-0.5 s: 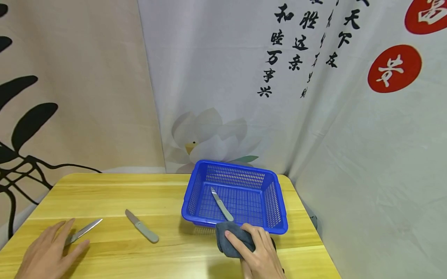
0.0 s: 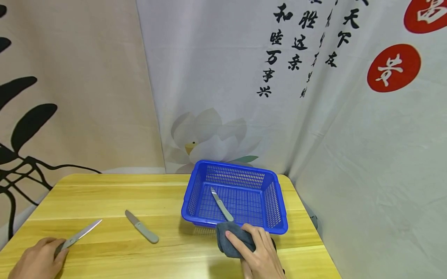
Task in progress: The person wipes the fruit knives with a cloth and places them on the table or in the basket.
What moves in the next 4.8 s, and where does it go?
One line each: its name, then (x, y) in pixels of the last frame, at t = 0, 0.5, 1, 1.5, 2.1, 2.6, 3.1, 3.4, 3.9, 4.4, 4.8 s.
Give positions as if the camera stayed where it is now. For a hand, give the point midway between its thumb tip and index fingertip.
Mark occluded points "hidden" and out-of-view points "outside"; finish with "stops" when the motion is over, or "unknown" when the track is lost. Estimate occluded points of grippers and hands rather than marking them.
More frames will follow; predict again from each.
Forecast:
dark gray cloth: (236, 239) (236, 238) (232, 229) (217, 218) (215, 212) (227, 202) (247, 190) (242, 194) (216, 212) (232, 200) (248, 190)
fruit knife with pale green handle: (75, 235) (79, 230) (129, 210) (171, 204) (191, 211) (197, 209) (200, 208) (198, 208) (191, 214) (201, 210) (200, 213)
right hand: (232, 241) (233, 240) (228, 230) (212, 219) (211, 214) (222, 204) (241, 192) (237, 198) (213, 214) (227, 201) (244, 192)

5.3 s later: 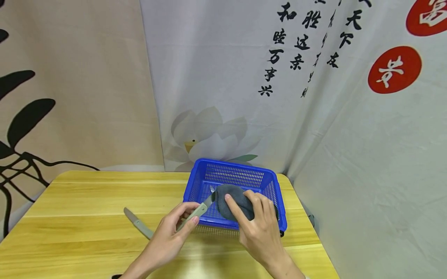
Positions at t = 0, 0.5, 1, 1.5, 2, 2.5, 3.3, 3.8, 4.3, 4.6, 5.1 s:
dark gray cloth: (236, 202) (215, 214) (227, 205) (242, 194) (246, 195) (216, 216) (232, 202) (252, 189) (233, 204) (215, 217) (224, 209)
fruit knife with pale green handle: (200, 210) (192, 215) (201, 211) (201, 212) (198, 211) (192, 214) (200, 212) (201, 214) (198, 210) (191, 215) (198, 212)
right hand: (231, 204) (214, 217) (223, 207) (238, 195) (241, 198) (213, 219) (227, 203) (246, 192) (228, 207) (211, 219) (219, 211)

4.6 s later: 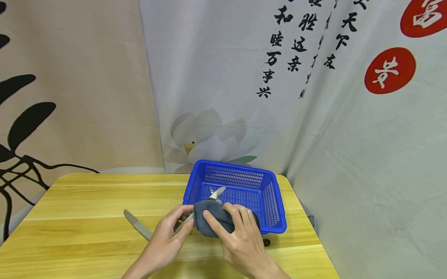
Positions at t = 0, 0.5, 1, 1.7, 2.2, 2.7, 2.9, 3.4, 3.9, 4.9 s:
dark gray cloth: (214, 217) (223, 210) (242, 196) (228, 210) (218, 214) (234, 202) (241, 196) (260, 188) (252, 194) (218, 211)
fruit knife with pale green handle: (191, 216) (198, 213) (198, 213) (198, 210) (194, 216) (200, 214) (200, 215) (196, 210) (190, 204) (192, 211)
left hand: (194, 214) (195, 215) (194, 216) (194, 213) (196, 215) (196, 217) (196, 218) (190, 215) (179, 209) (183, 215)
right hand: (210, 220) (219, 211) (237, 197) (224, 212) (213, 217) (228, 203) (236, 197) (256, 191) (246, 199) (213, 213)

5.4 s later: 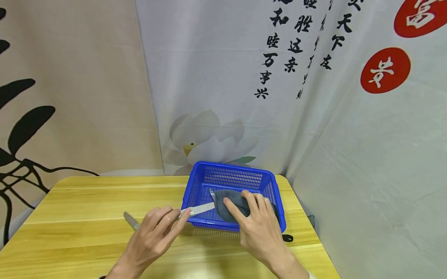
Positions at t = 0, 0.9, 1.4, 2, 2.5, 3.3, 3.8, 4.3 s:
dark gray cloth: (235, 205) (214, 211) (217, 210) (246, 200) (225, 205) (223, 211) (242, 203) (212, 213)
right hand: (230, 209) (211, 213) (212, 212) (238, 203) (219, 209) (218, 214) (235, 206) (210, 215)

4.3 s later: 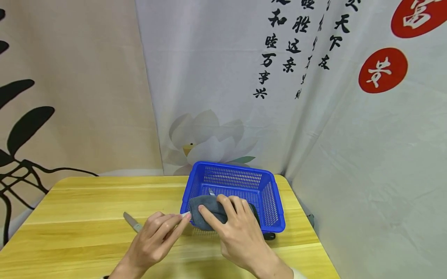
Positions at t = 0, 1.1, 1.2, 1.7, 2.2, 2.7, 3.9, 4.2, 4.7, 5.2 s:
dark gray cloth: (212, 212) (245, 201) (246, 200) (217, 208) (216, 212) (245, 209) (290, 230) (289, 230) (283, 230) (273, 229)
fruit knife with pale green handle: (186, 215) (191, 210) (190, 211) (191, 214) (194, 215) (210, 213) (239, 183) (227, 203) stops
left hand: (181, 220) (176, 215) (176, 216) (182, 217) (183, 218) (189, 215) (226, 185) (232, 177) (225, 187) (188, 195)
right hand: (209, 215) (238, 204) (239, 203) (212, 210) (212, 214) (240, 212) (285, 233) (284, 233) (278, 233) (267, 232)

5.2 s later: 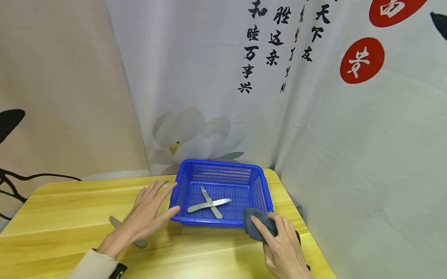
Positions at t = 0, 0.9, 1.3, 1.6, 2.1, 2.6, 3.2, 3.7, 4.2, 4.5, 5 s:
dark gray cloth: (261, 224) (246, 224) (246, 224) (246, 225) (245, 226) (240, 223) (203, 216) (206, 211) (221, 196) (233, 187) (206, 217)
fruit knife with pale green handle: (122, 228) (122, 228) (122, 228) (122, 230) (121, 230) (126, 220) (171, 216) (182, 224) (189, 219) (190, 219) (182, 226)
left hand: (175, 194) (125, 229) (123, 238) (119, 232) (117, 236) (125, 225) (172, 220) (186, 225) (188, 228) (189, 227) (188, 224)
right hand: (255, 227) (241, 227) (242, 229) (242, 229) (241, 230) (235, 224) (198, 217) (202, 214) (215, 197) (226, 190) (201, 218)

